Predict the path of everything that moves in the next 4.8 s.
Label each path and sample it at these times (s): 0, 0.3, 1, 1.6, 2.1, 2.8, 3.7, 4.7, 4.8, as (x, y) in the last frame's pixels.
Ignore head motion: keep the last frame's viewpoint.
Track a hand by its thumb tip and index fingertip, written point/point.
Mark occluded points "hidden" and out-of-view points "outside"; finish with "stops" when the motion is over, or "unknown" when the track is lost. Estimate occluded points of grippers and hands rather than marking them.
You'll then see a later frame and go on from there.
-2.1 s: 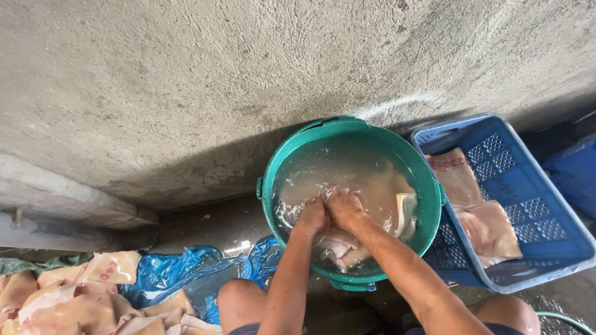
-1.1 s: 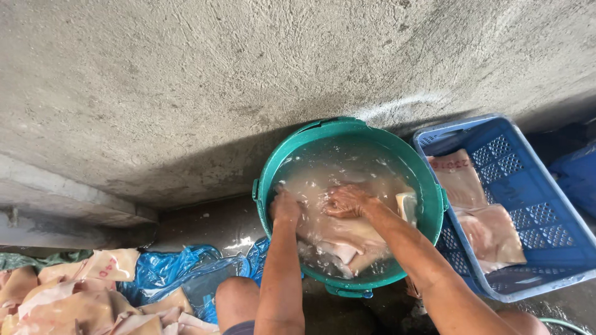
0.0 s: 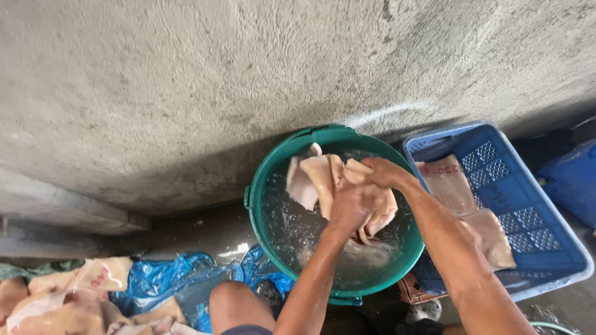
pale pork skin sheet: (340, 194) (347, 195) (336, 184) (329, 180) (324, 182) (321, 196) (331, 184) (335, 194) (332, 192)
left hand: (373, 196)/(364, 183) (333, 184)/(314, 171) (334, 188)/(329, 179) (338, 183)/(328, 179) (339, 175)/(318, 155) (332, 178)/(332, 176) (319, 182)/(300, 159) (288, 174)/(288, 179) (293, 180)/(293, 183)
right hand: (366, 180)/(362, 168) (371, 183)/(366, 169) (352, 204)/(358, 169) (361, 179)/(357, 161) (352, 175)/(352, 165) (341, 203)/(338, 180) (378, 183)/(372, 175) (365, 180)/(361, 178) (366, 182)/(365, 181)

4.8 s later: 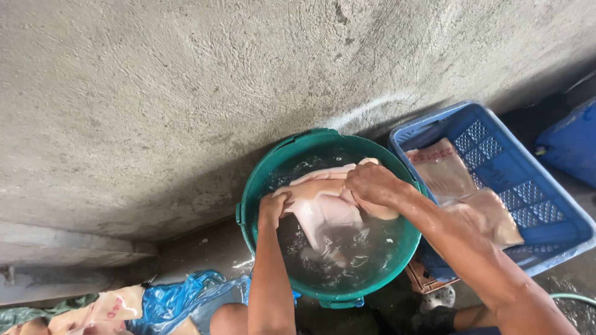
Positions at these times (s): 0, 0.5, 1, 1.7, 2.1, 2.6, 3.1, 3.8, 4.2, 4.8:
pale pork skin sheet: (328, 198) (357, 185) (366, 185) (363, 191) (374, 189) (371, 188) (360, 196) (342, 228) (345, 223) (337, 214)
left hand: (289, 190)/(290, 193) (309, 181)/(309, 186) (343, 197)/(340, 191) (319, 183)/(325, 177) (329, 176)/(329, 175) (320, 170)/(315, 159) (330, 202)/(330, 199) (311, 207)/(316, 204) (334, 209)/(320, 198) (311, 233)/(307, 213)
right hand: (358, 186)/(357, 184) (312, 220)/(309, 175) (310, 182)/(318, 177) (361, 169)/(358, 169) (336, 201)/(331, 183) (368, 191)/(348, 179) (360, 169)/(362, 148) (315, 211)/(326, 186) (338, 233)/(337, 190) (380, 161)/(371, 153)

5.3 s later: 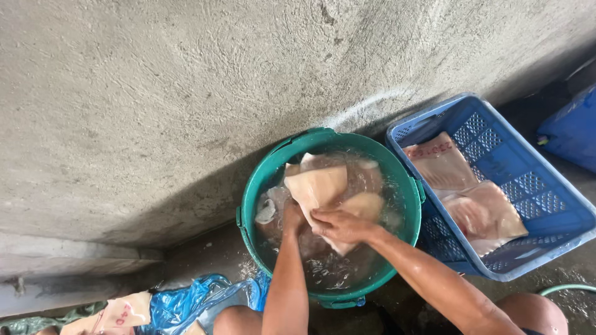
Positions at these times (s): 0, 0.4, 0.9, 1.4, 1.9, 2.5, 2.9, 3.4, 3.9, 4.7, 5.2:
pale pork skin sheet: (326, 200) (325, 210) (329, 218) (335, 228) (332, 228) (333, 209) (330, 222) (327, 227) (331, 203) (325, 210) (340, 201)
left hand: (314, 198)/(310, 191) (309, 197)/(316, 195) (309, 197)/(315, 201) (306, 229)/(313, 212) (320, 209)/(323, 194) (309, 211)/(310, 201) (294, 202)/(307, 203) (305, 206)/(307, 202) (313, 208)/(308, 199) (310, 207)/(304, 195) (328, 220)/(299, 184)
right hand: (322, 229)/(313, 214) (320, 202)/(320, 183) (314, 218)/(325, 181) (313, 200)/(323, 173) (342, 203)/(319, 176) (325, 237)/(321, 216) (312, 224)/(306, 210) (325, 208)/(326, 193) (350, 171)/(353, 159) (325, 236)/(316, 207) (345, 208)/(342, 193)

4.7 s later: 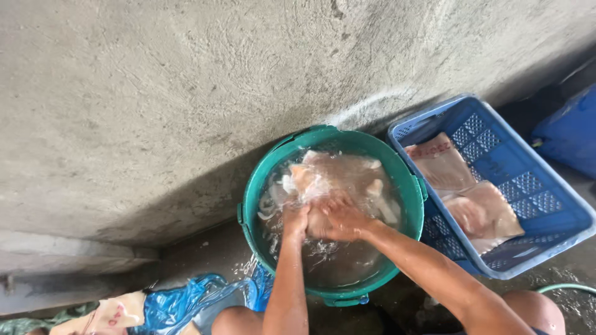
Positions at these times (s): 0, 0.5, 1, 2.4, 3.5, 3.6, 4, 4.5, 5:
pale pork skin sheet: (328, 205) (346, 196) (341, 204) (352, 216) (332, 231) (334, 231) (324, 212) (330, 204) (334, 216)
left hand: (313, 201)/(307, 189) (334, 214)/(306, 177) (321, 206)/(311, 199) (339, 219)/(331, 185) (289, 190)/(318, 192) (291, 189)/(318, 190) (290, 181)/(299, 185) (300, 195)/(299, 189) (294, 188)/(288, 182)
right hand: (327, 231)/(319, 202) (351, 203)/(349, 188) (337, 171)/(342, 158) (342, 194)/(329, 196) (302, 215)/(302, 199) (307, 213)/(308, 199) (329, 182)/(339, 171) (314, 208)/(311, 185) (343, 180)/(348, 160)

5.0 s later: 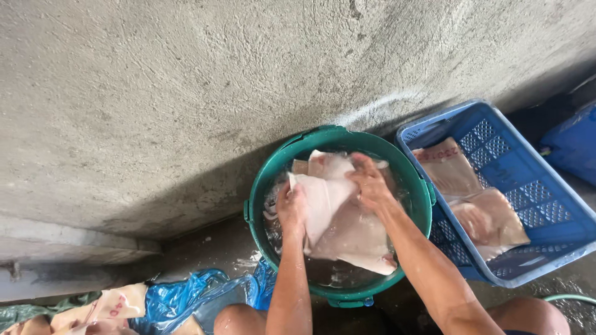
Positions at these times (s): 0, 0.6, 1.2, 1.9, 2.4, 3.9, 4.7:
pale pork skin sheet: (337, 216) (331, 214) (330, 202) (324, 209) (318, 202) (327, 213) (346, 217)
left hand: (297, 188)/(291, 181) (301, 191)/(298, 185) (325, 225)/(319, 201) (296, 193)/(291, 191) (292, 190)/(288, 185) (302, 194)/(294, 188) (353, 228)/(342, 202)
right hand: (345, 180)/(351, 160) (320, 201)/(323, 174) (325, 185)/(348, 166) (326, 204)/(330, 186) (324, 211)/(325, 188) (335, 209)/(334, 202) (357, 208)/(351, 198)

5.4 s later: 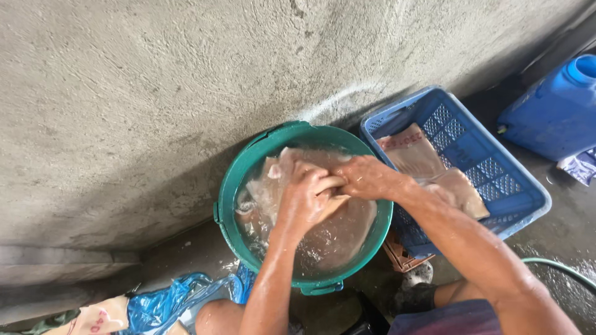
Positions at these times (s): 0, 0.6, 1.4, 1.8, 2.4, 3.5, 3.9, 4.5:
pale pork skin sheet: (331, 191) (389, 174) (474, 163) (435, 168) (407, 170) (437, 174) stops
pale pork skin sheet: (331, 223) (331, 223) (331, 223) (331, 223) (331, 223) (331, 223) (323, 202) (322, 209)
left hand: (343, 200)/(338, 182) (357, 200)/(355, 180) (436, 173)/(442, 155) (403, 173)/(396, 153) (414, 198)/(406, 168) (332, 174)/(317, 147) (310, 216)/(282, 191) (326, 242)/(306, 204)
right hand: (334, 194)/(330, 179) (422, 166)/(407, 137) (511, 152)/(517, 142) (456, 159)/(463, 153) (418, 178)/(428, 165) (357, 171)/(366, 141) (344, 173)/(360, 154) (365, 221)/(362, 212)

